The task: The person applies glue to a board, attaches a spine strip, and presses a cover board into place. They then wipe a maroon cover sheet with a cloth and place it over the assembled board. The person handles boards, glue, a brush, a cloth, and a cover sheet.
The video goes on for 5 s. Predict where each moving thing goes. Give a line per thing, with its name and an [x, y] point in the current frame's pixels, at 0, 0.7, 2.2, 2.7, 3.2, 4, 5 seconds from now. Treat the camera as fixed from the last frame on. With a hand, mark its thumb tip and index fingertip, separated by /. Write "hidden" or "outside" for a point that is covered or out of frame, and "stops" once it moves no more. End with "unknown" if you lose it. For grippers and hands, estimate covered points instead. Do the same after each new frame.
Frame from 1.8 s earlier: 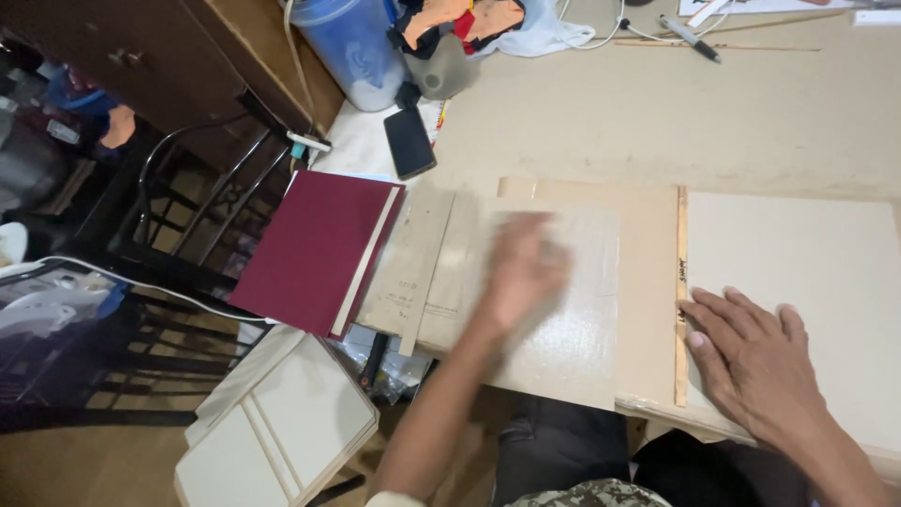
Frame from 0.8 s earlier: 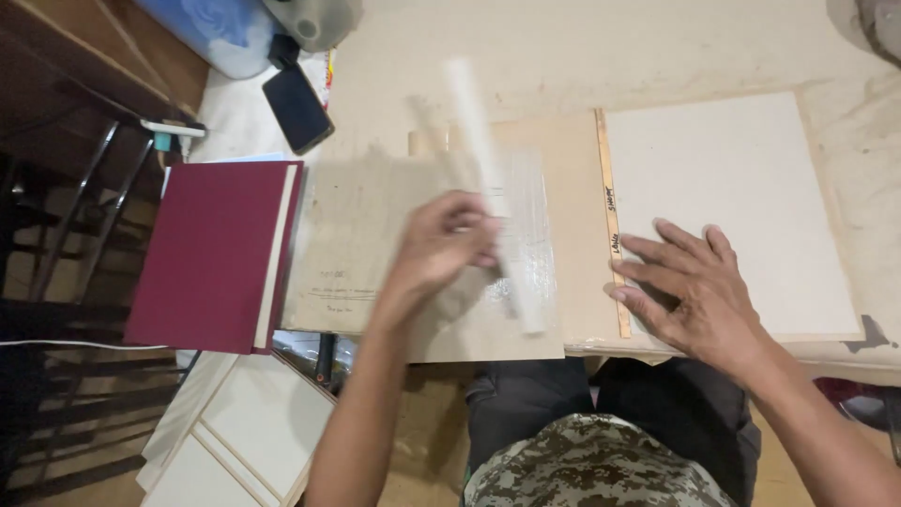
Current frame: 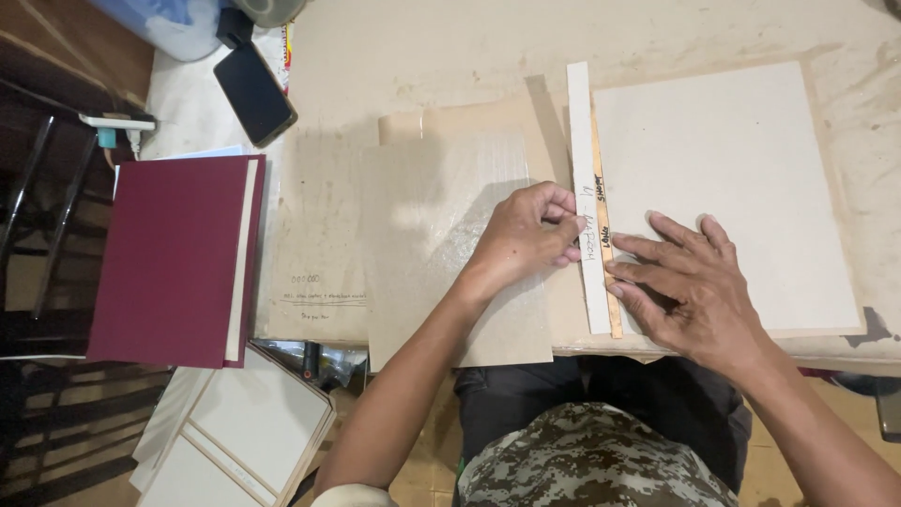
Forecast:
left hand: [585, 220]/[581, 217] [587, 221]/[584, 220] [589, 220]/[586, 217] [569, 221]/[584, 222] [585, 260]/[596, 193] [596, 166]/[595, 110] [595, 131]/[594, 121]
right hand: [614, 293]/[610, 271] [615, 290]/[610, 271] [615, 291]/[611, 269] [598, 316]/[611, 267] [599, 314]/[603, 267] [598, 311]/[598, 267] [592, 300]/[594, 249]

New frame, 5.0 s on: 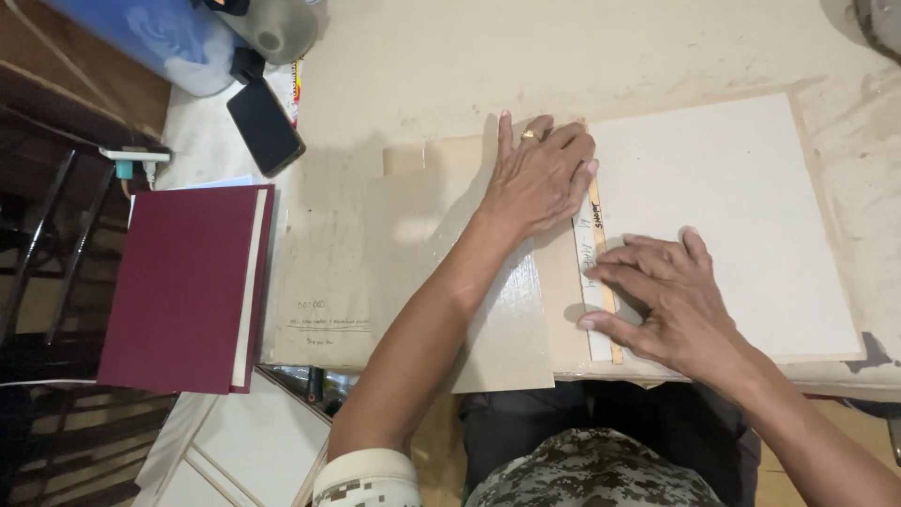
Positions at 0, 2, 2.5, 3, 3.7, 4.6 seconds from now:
thin wooden spacer stick: [601, 239] [733, 121] [570, 257] [574, 246] stops
pale cardboard cover board: [443, 268] [443, 268] [424, 297] [425, 286] [425, 286] [415, 297]
left hand: [587, 164]/[587, 153] [574, 268]/[552, 144] [548, 286]/[554, 207] [575, 331]/[575, 236] [599, 277]/[583, 244] [272, 283]/[291, 291]
right hand: [588, 325]/[589, 276] [845, 6]/[826, 25] [593, 390]/[580, 376] [649, 326]/[659, 294] [652, 322]/[657, 298] [530, 273]/[522, 262]

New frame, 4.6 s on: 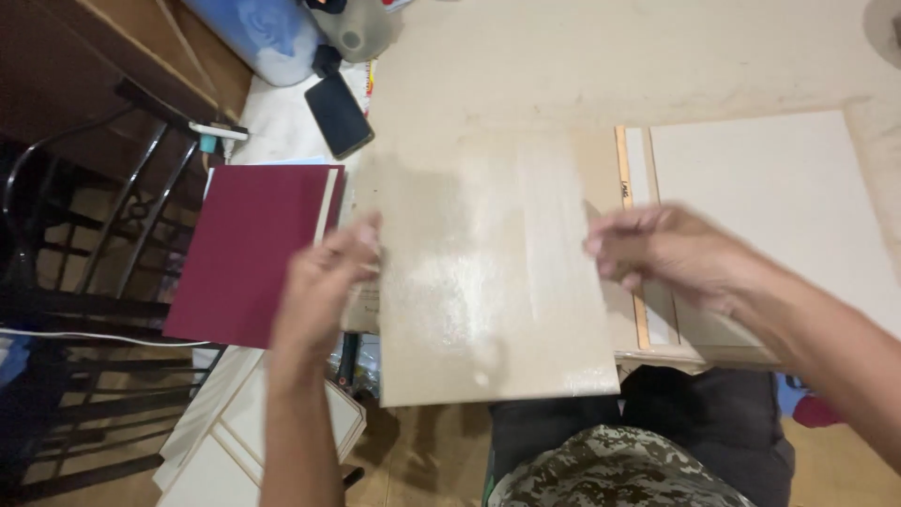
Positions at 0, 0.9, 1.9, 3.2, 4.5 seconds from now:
pale cardboard cover board: [489, 261] [528, 235] [541, 233] [544, 247] [557, 240]
left hand: [367, 233]/[376, 247] [447, 266]/[438, 236] [489, 262]/[457, 239] [488, 265]/[459, 244] [482, 286]/[462, 244]
right hand: [596, 247]/[586, 240] [638, 313]/[629, 292] [638, 315]/[634, 298] [628, 268]/[624, 240] [524, 257]/[509, 217]

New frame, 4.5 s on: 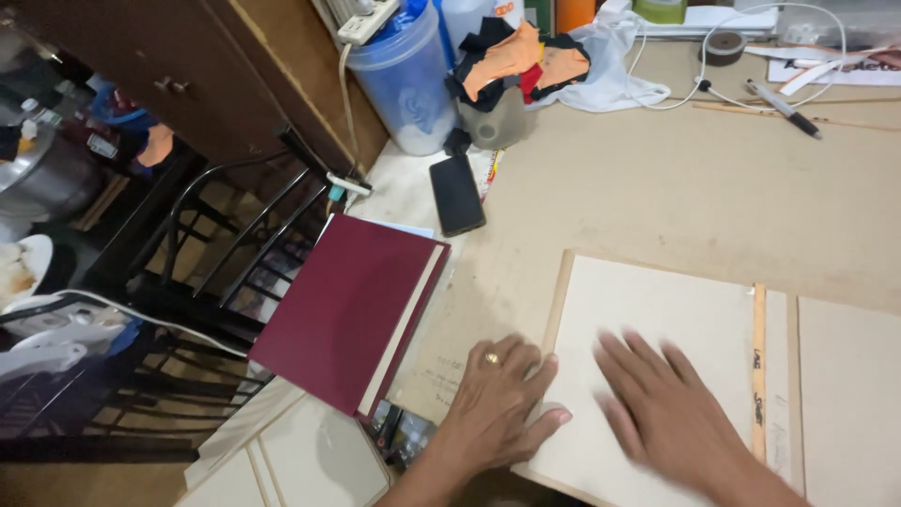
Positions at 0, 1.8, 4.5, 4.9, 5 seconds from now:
thin wooden spacer stick: [759, 401] outside outside stops
left hand: [565, 416]/[553, 363] [730, 306]/[736, 285] [607, 467]/[549, 398] [578, 400]/[541, 340] [577, 395]/[538, 335]
right hand: [613, 391]/[604, 341] outside unknown

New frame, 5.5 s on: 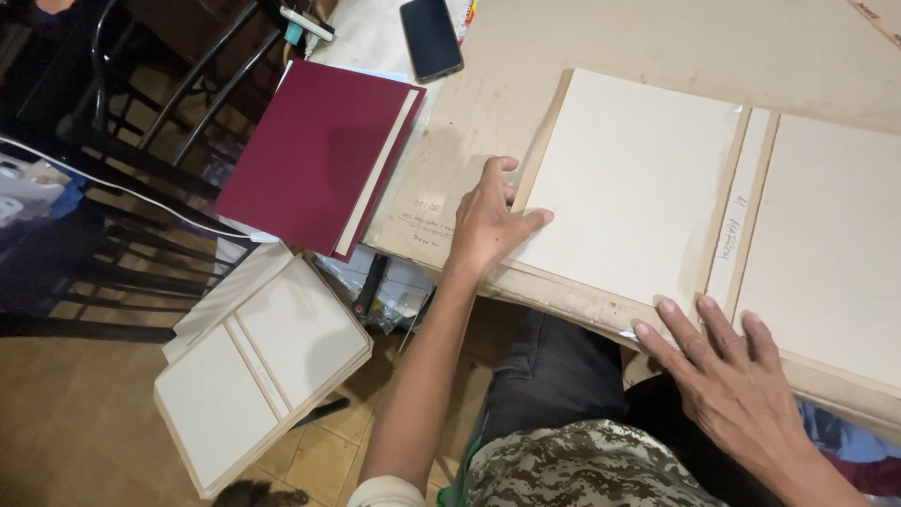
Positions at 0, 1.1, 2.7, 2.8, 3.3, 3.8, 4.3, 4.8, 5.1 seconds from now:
narrow cardboard spine strip: [741, 211] [741, 211] [741, 211] [741, 211] [741, 211] [741, 211] [741, 211] [642, 238] [619, 248]
pale cardboard cover board: [631, 190] [631, 190] [631, 190] [631, 190] [631, 190] [631, 190] [631, 190] [545, 220] [521, 231]
pale cardboard cover board: [838, 246] [838, 246] [838, 246] [838, 246] [838, 246] [838, 246] [838, 246] [764, 262] [738, 269]
maroon cover sheet with tan backing: [726, 208] [726, 208] [726, 208] [726, 208] [726, 208] [726, 208] [726, 208] [649, 245] [628, 254]
left hand: [550, 214]/[512, 167] [526, 216]/[493, 171] [530, 214]/[502, 165] [529, 211]/[505, 165] [531, 211]/[504, 167] [526, 211]/[499, 166] [525, 208]/[503, 164] [440, 260]/[427, 221] [457, 356]/[459, 297]
right hand: [696, 377]/[642, 328] [680, 425]/[664, 386] unknown

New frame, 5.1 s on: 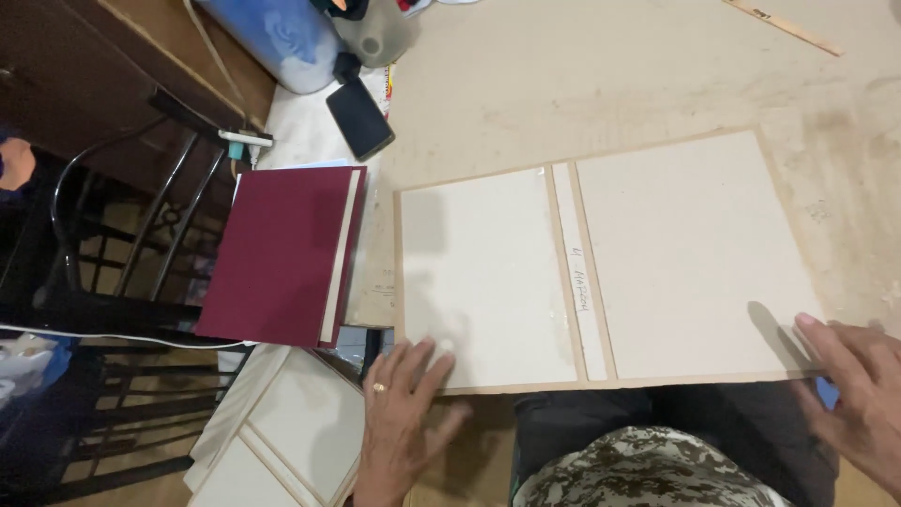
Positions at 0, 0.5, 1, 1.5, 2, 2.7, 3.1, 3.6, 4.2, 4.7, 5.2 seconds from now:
maroon cover sheet with tan backing: [591, 268] [637, 246] [675, 198] stops
multicolored patchwork cloth: outside outside outside outside outside [867, 364] [801, 389] [832, 366] [860, 345] [859, 322] [659, 262]
right hand: [789, 377]/[803, 320] outside outside outside/[886, 264] outside outside/[870, 360] outside/[859, 356] outside/[867, 297] outside/[892, 316] [884, 266]/[861, 297] [638, 236]/[662, 240]

